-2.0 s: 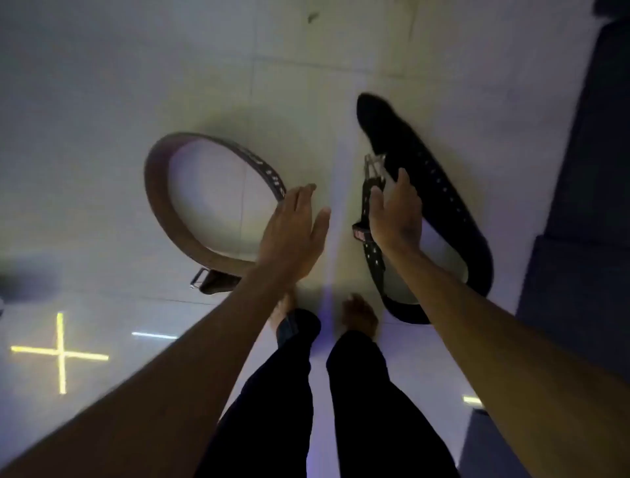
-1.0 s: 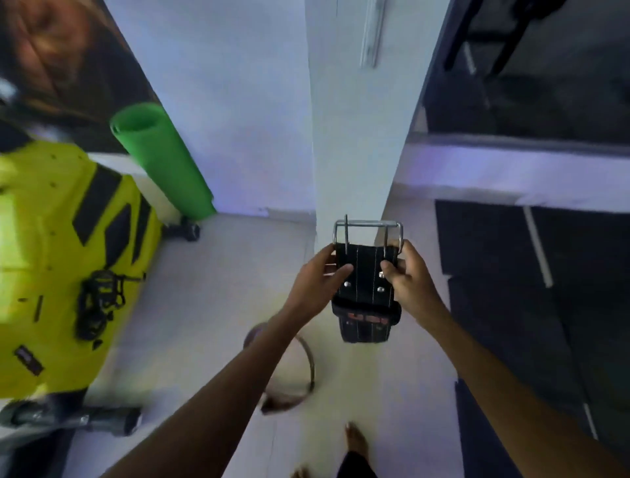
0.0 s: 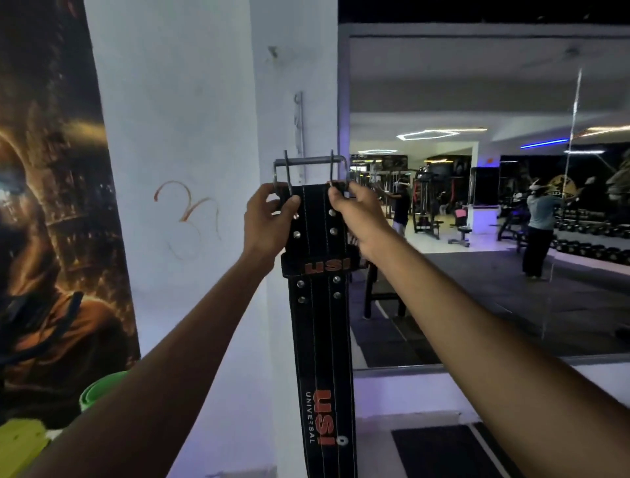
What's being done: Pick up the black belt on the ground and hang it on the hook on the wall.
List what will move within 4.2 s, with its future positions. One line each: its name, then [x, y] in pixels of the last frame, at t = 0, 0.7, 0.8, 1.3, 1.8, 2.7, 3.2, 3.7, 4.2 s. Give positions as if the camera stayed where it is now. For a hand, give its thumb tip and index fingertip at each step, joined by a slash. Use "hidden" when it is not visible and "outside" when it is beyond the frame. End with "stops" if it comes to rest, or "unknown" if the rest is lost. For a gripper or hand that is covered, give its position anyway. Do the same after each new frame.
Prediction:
black USI weightlifting belt: [323, 345] [326, 310] [325, 313] [323, 313] [321, 314] [317, 316] [323, 318] [331, 314] [332, 321]
left hand: [295, 200]/[291, 194] [303, 158]/[291, 155] [303, 157]/[292, 154] [291, 154]/[285, 147] [289, 152]/[284, 145] [292, 154]/[290, 149] [303, 236]/[310, 232] [325, 348]/[328, 344] [322, 356]/[326, 352]
right hand: [334, 189]/[329, 187] [344, 216]/[339, 219] [333, 237]/[335, 234] [328, 313]/[336, 328] [318, 345]/[332, 354] [326, 124]/[320, 141] [333, 134]/[325, 148] [343, 124]/[338, 141] [346, 124]/[339, 141]

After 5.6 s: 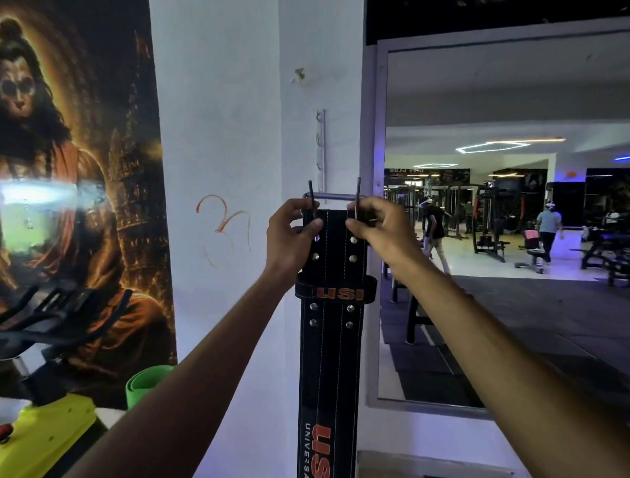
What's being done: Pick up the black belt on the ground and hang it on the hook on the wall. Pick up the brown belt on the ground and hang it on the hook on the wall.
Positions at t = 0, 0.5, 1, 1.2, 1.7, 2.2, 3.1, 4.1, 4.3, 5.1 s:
black USI weightlifting belt: [330, 355] [326, 301] [317, 258] [316, 256] [319, 254] [316, 266] stops
left hand: [316, 223]/[315, 208] [313, 211]/[313, 200] [309, 198]/[308, 190] [310, 199]/[304, 188] [308, 195]/[307, 198] [301, 213]/[297, 208] outside outside outside outside
right hand: [346, 222]/[347, 208] [339, 204]/[339, 198] [329, 186]/[328, 187] [328, 188]/[329, 188] [326, 196]/[335, 192] [326, 215]/[331, 206] outside outside outside outside/[168, 476]

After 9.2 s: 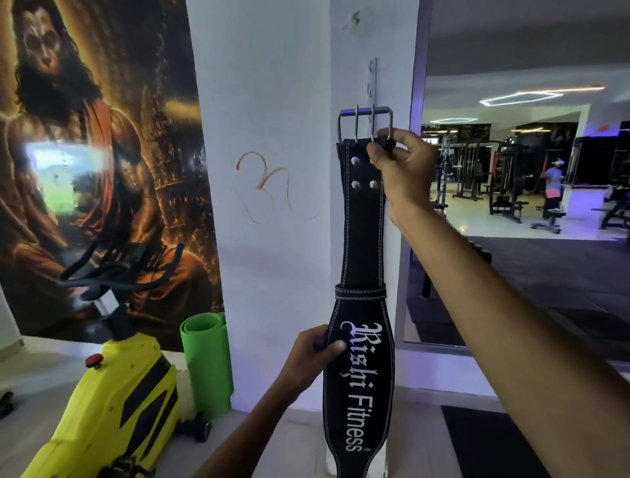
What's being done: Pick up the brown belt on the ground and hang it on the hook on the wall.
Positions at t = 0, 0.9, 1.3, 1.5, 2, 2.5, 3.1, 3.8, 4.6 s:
brown and black Rishi Fitness belt: [359, 330] [403, 317] [391, 272] [378, 239] [366, 192] [367, 179] [367, 180] [366, 182] [365, 195]
left hand: [343, 344]/[347, 338] [385, 185]/[394, 164] [378, 168]/[373, 143] [367, 148]/[365, 125] [365, 117]/[361, 99] [362, 107]/[360, 98] [367, 99]/[365, 104] [367, 103]/[363, 110] [360, 148]/[356, 138]
right hand: [370, 152]/[378, 138] [409, 176]/[407, 160] [393, 161]/[405, 135] [379, 141]/[390, 118] [374, 110]/[384, 94] [370, 99]/[379, 89] [374, 94]/[380, 98] [374, 104]/[380, 98] [383, 142]/[383, 135]

